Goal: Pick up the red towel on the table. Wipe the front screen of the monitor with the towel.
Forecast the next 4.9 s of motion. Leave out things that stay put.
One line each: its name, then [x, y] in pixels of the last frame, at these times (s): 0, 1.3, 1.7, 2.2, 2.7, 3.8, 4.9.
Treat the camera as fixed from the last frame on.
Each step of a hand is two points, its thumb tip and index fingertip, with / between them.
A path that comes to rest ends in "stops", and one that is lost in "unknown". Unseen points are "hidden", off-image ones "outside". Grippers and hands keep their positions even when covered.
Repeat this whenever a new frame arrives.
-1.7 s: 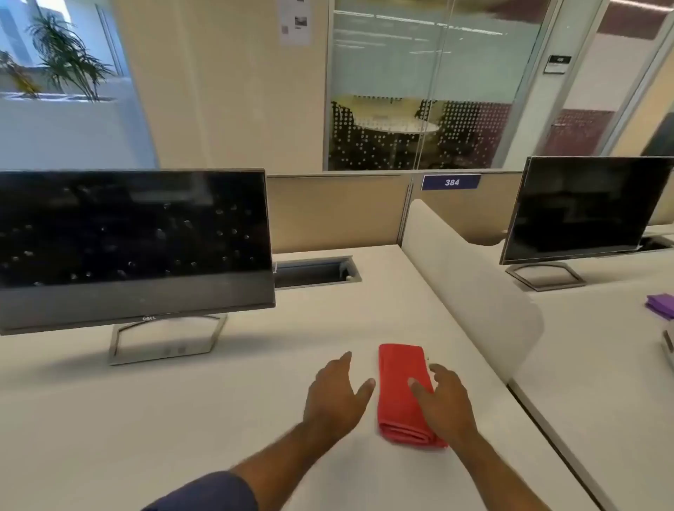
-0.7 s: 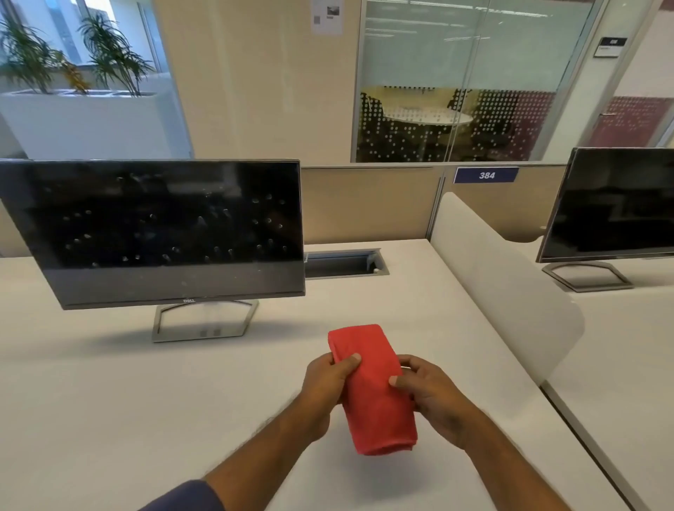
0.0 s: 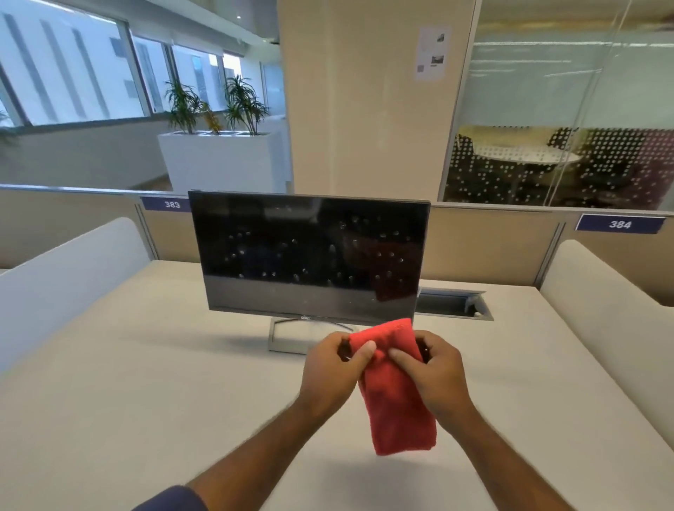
red towel: [395, 388] [231, 235] [233, 215] [233, 225] [231, 219] [225, 227] [279, 226]
left hand: [373, 343]/[365, 347] [170, 230]/[172, 201] [192, 217]/[189, 176] [178, 214]/[186, 177] [183, 215]/[185, 176] [199, 226]/[191, 181] [216, 198]/[225, 181]
right hand: [392, 349]/[397, 336] [236, 252]/[230, 212] [216, 220]/[202, 189] [215, 231]/[201, 202] [215, 224]/[202, 196] [209, 188]/[207, 188] [264, 185]/[264, 193]

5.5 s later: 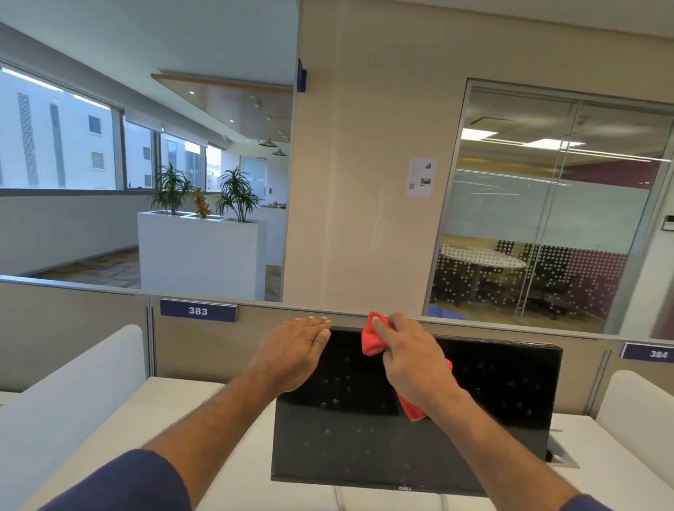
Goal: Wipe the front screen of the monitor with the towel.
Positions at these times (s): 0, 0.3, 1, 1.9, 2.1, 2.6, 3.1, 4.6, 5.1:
red towel: [398, 367] [432, 379] [390, 371] [372, 399] [387, 378] [384, 398] [375, 389] [330, 437] [328, 431]
right hand: [385, 341]/[374, 315] [417, 331]/[410, 319] [366, 375]/[356, 335] [346, 421]/[327, 383] [374, 377]/[364, 344] [363, 407]/[349, 370] [368, 383]/[359, 351] [307, 452]/[287, 412] [306, 439]/[289, 398]

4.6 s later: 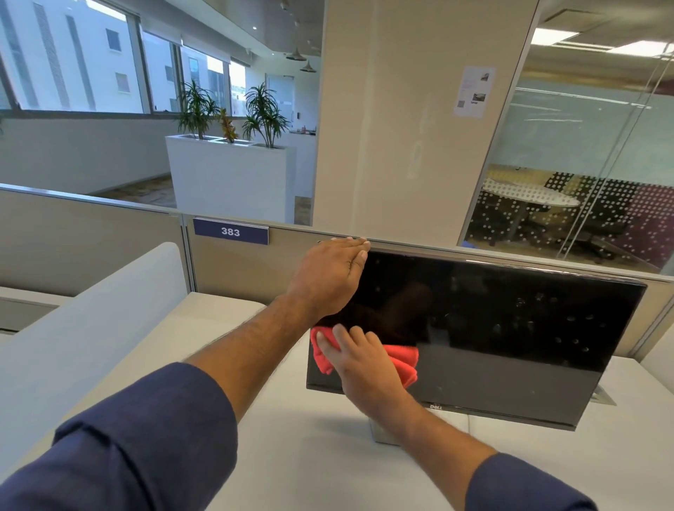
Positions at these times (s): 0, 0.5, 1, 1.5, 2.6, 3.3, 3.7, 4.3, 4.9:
red towel: [366, 356] [364, 351] [356, 394] [393, 421] [403, 378] [408, 396] [454, 422] [442, 399] [408, 321]
right hand: [343, 368]/[323, 330] [341, 356]/[325, 317] [325, 398]/[313, 363] [360, 414]/[352, 374] [387, 391]/[364, 352] [392, 423]/[366, 380] [440, 450]/[414, 404] [428, 409]/[410, 367] [392, 318]/[390, 276]

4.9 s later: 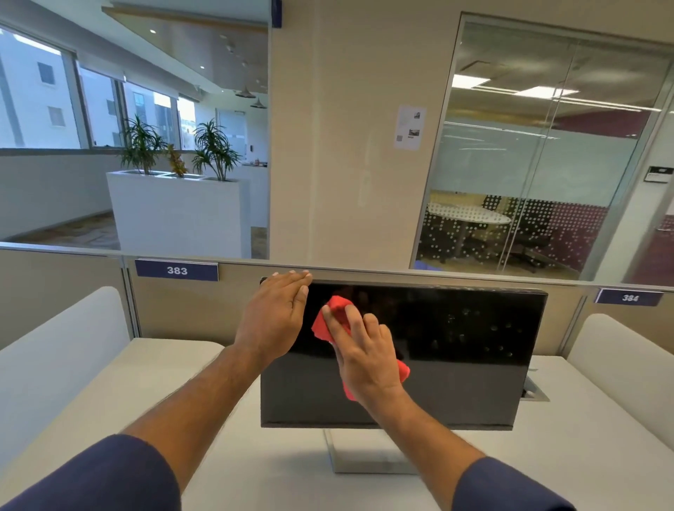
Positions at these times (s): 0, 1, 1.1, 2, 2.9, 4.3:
red towel: [353, 346] [419, 324] [399, 322] [415, 329] [421, 383] [402, 409]
left hand: [302, 286]/[309, 272] [302, 283]/[309, 271] [302, 283]/[309, 271] [345, 281]/[348, 268] [348, 284]/[353, 272] [348, 284]/[353, 272]
right hand: [338, 344]/[333, 304] [407, 308]/[404, 276] [387, 307]/[379, 275] [408, 296]/[395, 270] [406, 403]/[375, 372] [388, 422]/[360, 399]

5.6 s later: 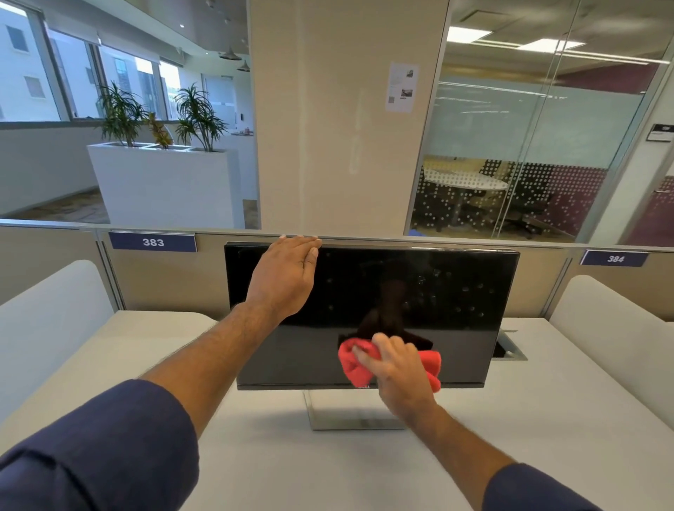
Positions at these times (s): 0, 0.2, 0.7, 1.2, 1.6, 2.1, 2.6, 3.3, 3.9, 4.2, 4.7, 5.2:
red towel: [390, 365] [392, 402] [356, 408] [403, 410] [384, 414] [345, 415] [340, 413] [309, 413] [292, 422] [339, 412] [346, 341] [386, 304]
left hand: [312, 248]/[319, 237] [312, 248]/[317, 237] [313, 247]/[318, 238] [313, 248]/[318, 238] [313, 252]/[319, 238] [274, 251]/[277, 235] [272, 250]/[278, 236] [273, 251]/[275, 236] [274, 249]/[276, 235] [273, 249]/[276, 235] [276, 247]/[280, 233] [337, 251]/[340, 234]
right hand: [378, 379]/[356, 349] [375, 409]/[354, 378] [340, 405]/[322, 374] [382, 406]/[364, 375] [366, 414]/[349, 379] [327, 414]/[313, 377] [320, 409]/[306, 375] [288, 406]/[275, 373] [273, 418]/[250, 393] [310, 409]/[295, 389] [339, 348]/[343, 307] [385, 323]/[361, 286]

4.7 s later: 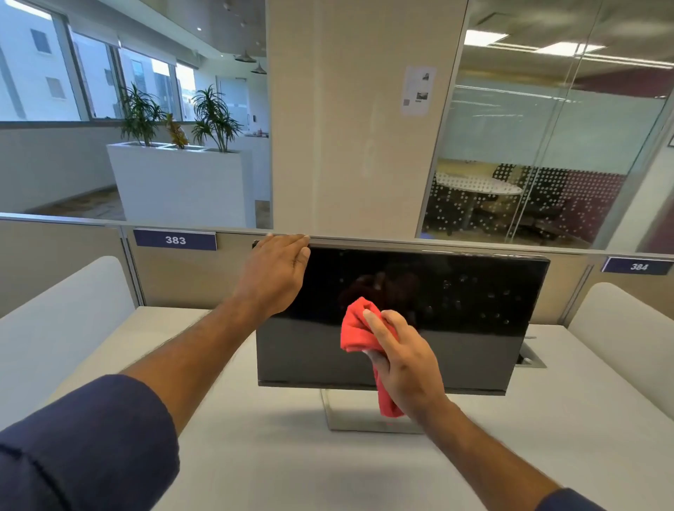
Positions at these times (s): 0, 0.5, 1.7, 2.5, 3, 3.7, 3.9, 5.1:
red towel: [371, 342] [410, 306] [476, 301] [541, 308] [501, 316] [478, 349] [486, 294] [502, 355]
left hand: [304, 247]/[307, 233] [364, 252]/[366, 236] [418, 256]/[414, 241] stops
right hand: [364, 349]/[368, 308] [408, 325]/[385, 288] [474, 274]/[458, 240] [544, 278]/[528, 246] [504, 318]/[508, 269] [459, 366]/[439, 335] [478, 298]/[474, 264] [481, 377]/[460, 344]

